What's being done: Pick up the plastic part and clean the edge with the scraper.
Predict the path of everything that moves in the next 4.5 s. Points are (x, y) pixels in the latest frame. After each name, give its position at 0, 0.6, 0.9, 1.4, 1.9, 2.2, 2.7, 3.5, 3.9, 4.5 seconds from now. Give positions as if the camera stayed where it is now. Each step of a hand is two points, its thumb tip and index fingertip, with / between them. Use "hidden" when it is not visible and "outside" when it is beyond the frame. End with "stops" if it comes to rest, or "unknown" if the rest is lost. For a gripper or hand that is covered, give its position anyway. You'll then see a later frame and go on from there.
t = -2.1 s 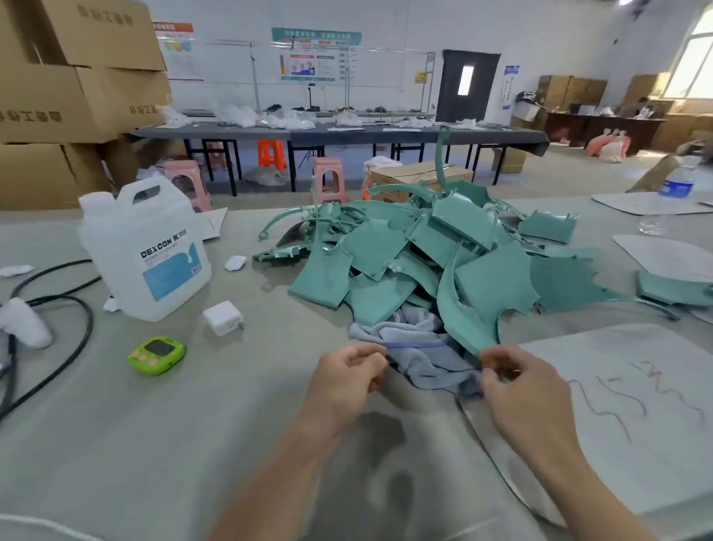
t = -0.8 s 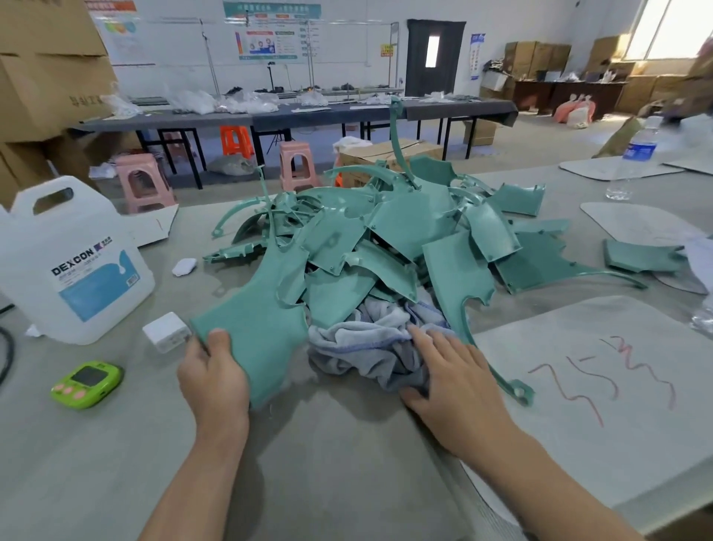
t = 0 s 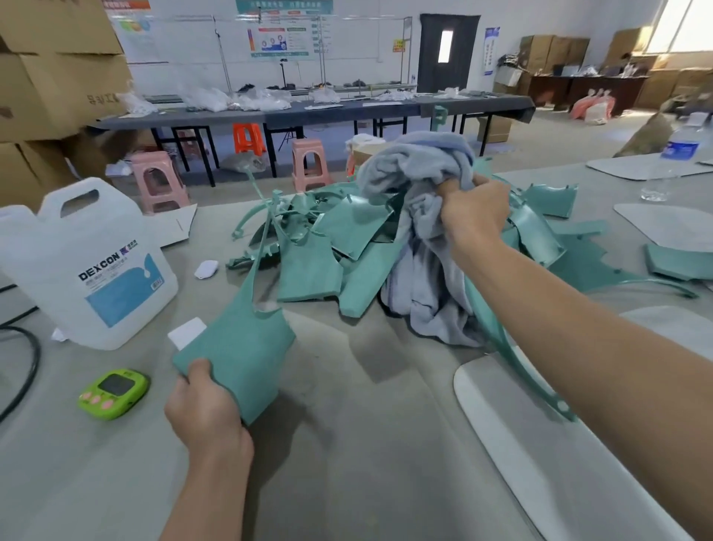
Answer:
green plastic part with long curved arm: (239, 348) (261, 331) (267, 333) (269, 328) (269, 324) (302, 321) (305, 329) (300, 346) (305, 342) (308, 343)
blue-grey cloth: (423, 229) (482, 275) (471, 308) (559, 307) (515, 340) stops
yellow-handled scraper: hidden hidden hidden (449, 314) (449, 314) (446, 321) (449, 349) (328, 362) (327, 374) (382, 341)
left hand: (207, 359)/(215, 352) (226, 346)/(238, 349) (231, 343)/(240, 348) (234, 343)/(244, 348) (233, 341)/(242, 343) (276, 341)/(280, 347) (284, 360)/(289, 341) (270, 378)/(289, 339) (274, 377)/(287, 342) (279, 378)/(288, 343)
right hand: (448, 175)/(448, 187) (502, 250)/(505, 241) (434, 350)/(430, 314) (562, 315)/(549, 305) (461, 322)/(466, 324) (475, 332)/(477, 333) (471, 348)/(468, 343) (327, 377)/(322, 378) (333, 381)/(331, 384) (388, 348)/(385, 366)

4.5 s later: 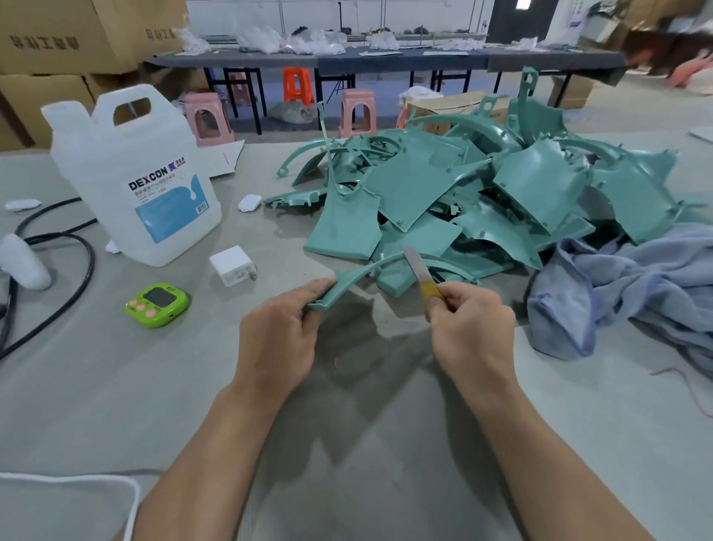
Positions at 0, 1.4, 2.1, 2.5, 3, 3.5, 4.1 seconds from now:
green plastic part with long curved arm: (348, 281) (345, 282) (346, 277) (339, 278) (338, 275) (332, 318) (331, 331)
yellow-handled scraper: (429, 288) (394, 293) (454, 276) (486, 277) (503, 285) (498, 256) (463, 273)
left hand: (316, 311)/(328, 277) (312, 313)/(330, 277) (305, 308)/(324, 274) (300, 311)/(323, 275) (308, 297)/(323, 263) (310, 308)/(313, 305) (311, 319)/(316, 321)
right hand: (433, 297)/(428, 314) (401, 300)/(399, 314) (462, 277)/(452, 295) (492, 284)/(488, 307) (510, 290)/(503, 312) (498, 273)/(484, 281) (474, 278)/(467, 297)

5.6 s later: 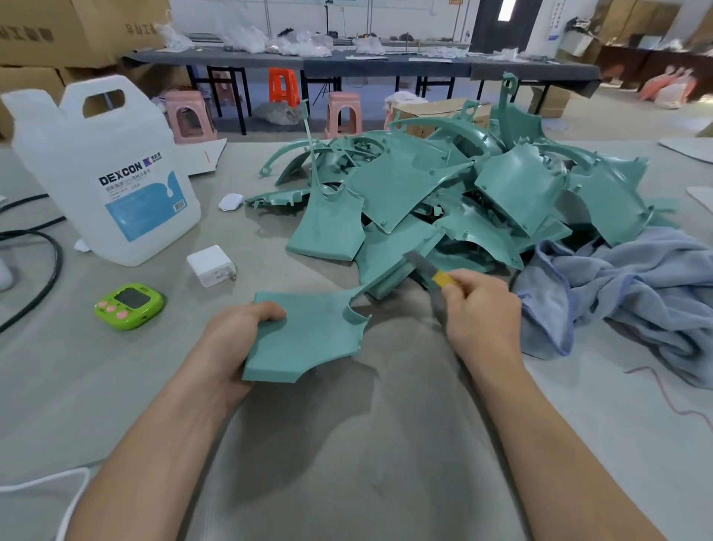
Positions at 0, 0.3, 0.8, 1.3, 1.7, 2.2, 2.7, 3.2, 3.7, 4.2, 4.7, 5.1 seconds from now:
green plastic part with long curved arm: (310, 331) (311, 333) (312, 331) (310, 330) (310, 326) (311, 331) (307, 328) (302, 323) (292, 314) (297, 317) (297, 299) (320, 301)
yellow-handled scraper: (441, 279) (425, 285) (392, 299) (415, 284) (383, 306) (389, 326) (394, 307) (398, 307) (371, 321) (389, 303) (386, 287) (362, 274)
left hand: (286, 316)/(289, 317) (288, 315)/(289, 320) (289, 312)/(296, 309) (287, 314)/(294, 309) (284, 306)/(298, 297) (286, 312)/(301, 307) (285, 311)/(292, 310) (279, 305)/(284, 305) (270, 299)/(273, 300) (273, 301)/(276, 303) (269, 291)/(276, 283) (297, 304)/(285, 273)
right hand: (445, 279)/(435, 291) (434, 285)/(424, 301) (399, 305)/(391, 314) (426, 290)/(413, 293) (389, 310)/(375, 304) (394, 326)/(381, 321) (398, 315)/(388, 303) (407, 314)/(393, 303) (378, 324)/(365, 316) (395, 308)/(384, 300) (381, 301)/(373, 296) (357, 284)/(352, 283)

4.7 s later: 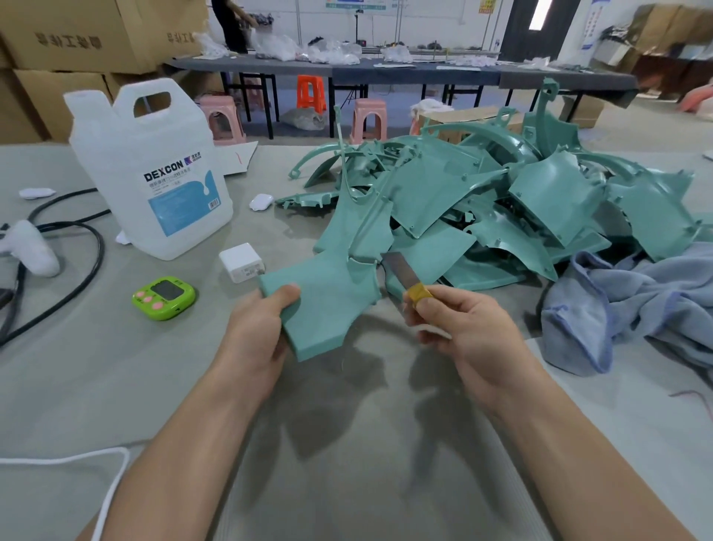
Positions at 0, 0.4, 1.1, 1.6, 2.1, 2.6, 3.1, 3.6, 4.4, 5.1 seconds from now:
green plastic part with long curved arm: (325, 299) (349, 302) (316, 286) (319, 290) (319, 291) (317, 292) (308, 279) (300, 275) (291, 271) (305, 272)
yellow-handled scraper: (417, 291) (391, 277) (410, 285) (387, 290) (395, 304) (401, 307) (409, 289) (388, 299) (387, 314) (393, 280)
left hand: (298, 290)/(305, 282) (326, 303)/(314, 272) (291, 272)/(292, 262) (300, 283)/(296, 249) (300, 284)/(294, 249) (298, 287)/(291, 251) (285, 278)/(283, 248) (278, 277)/(269, 242) (269, 274)/(259, 246) (284, 284)/(293, 271)
right hand: (411, 305)/(403, 299) (386, 287)/(381, 286) (412, 296)/(399, 299) (390, 297)/(377, 310) (396, 314)/(391, 330) (404, 320)/(403, 339) (411, 303)/(404, 316) (390, 309)/(387, 328) (386, 326)/(384, 342) (396, 286)/(385, 290)

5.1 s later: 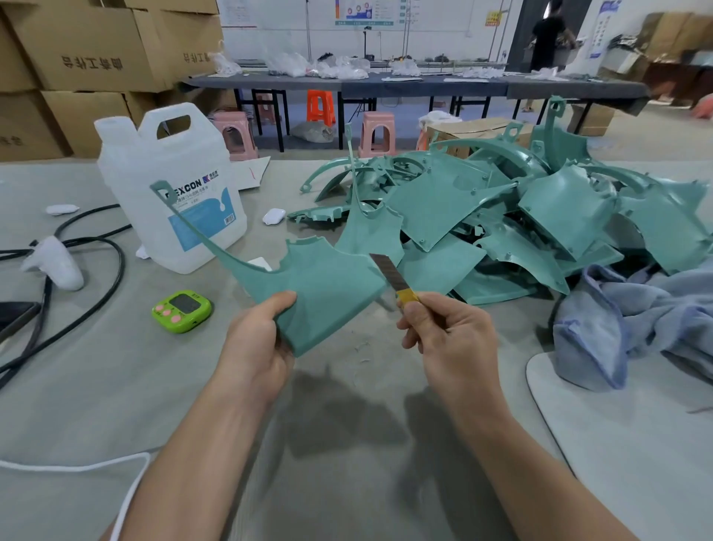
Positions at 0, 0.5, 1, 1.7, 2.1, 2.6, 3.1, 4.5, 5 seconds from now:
green plastic part with long curved arm: (317, 287) (350, 296) (378, 293) (392, 321) (389, 293) (379, 290) (384, 290) (390, 292) (406, 304)
yellow-handled scraper: (404, 294) (427, 292) (454, 295) (477, 274) (471, 254) (408, 287) (428, 281) (443, 297) (502, 339)
left hand: (298, 298)/(305, 285) (325, 296)/(317, 284) (310, 322)/(284, 235) (395, 342)/(395, 308) (383, 303)/(368, 300) (375, 299)/(361, 324) (372, 294)/(363, 315) (372, 297)/(360, 324) (390, 324)/(384, 277)
right hand: (407, 301)/(396, 305) (420, 301)/(402, 306) (444, 295)/(435, 304) (465, 280)/(459, 283) (471, 265)/(453, 284) (408, 295)/(409, 330) (425, 286)/(411, 313) (442, 303)/(431, 329) (517, 332)/(522, 340)

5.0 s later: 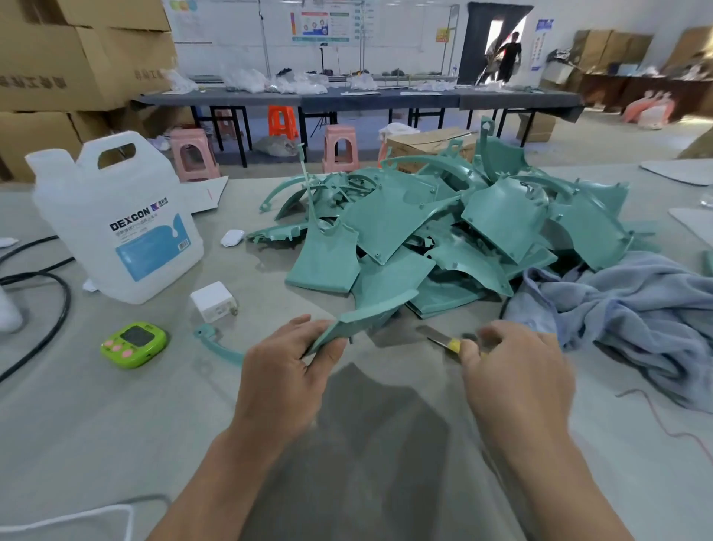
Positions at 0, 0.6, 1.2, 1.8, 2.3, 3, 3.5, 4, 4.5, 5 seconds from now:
green plastic part with long curved arm: (356, 320) (353, 331) (354, 331) (352, 333) (350, 326) (338, 317) (342, 319) (344, 322) (342, 322) (339, 347)
yellow-handled scraper: (452, 345) hidden hidden hidden (443, 340) (419, 310) (418, 317) (417, 317) (417, 329) (440, 348)
left hand: (343, 341)/(334, 296) (341, 348)/(345, 314) (340, 344)/(349, 324) (344, 341)/(338, 312) (331, 342)/(330, 307) (321, 333)/(320, 311) (323, 333)/(321, 313) (325, 331)/(330, 342) (323, 332)/(319, 331) (331, 363)/(347, 339)
right hand: (464, 337)/(470, 344) (412, 319)/(414, 306) (416, 311)/(411, 303) (418, 315)/(410, 302) (464, 328)/(454, 327) (412, 318)/(416, 323) (415, 320)/(419, 327) (408, 317)/(415, 328) (411, 327)/(416, 336) (442, 303)/(431, 321)

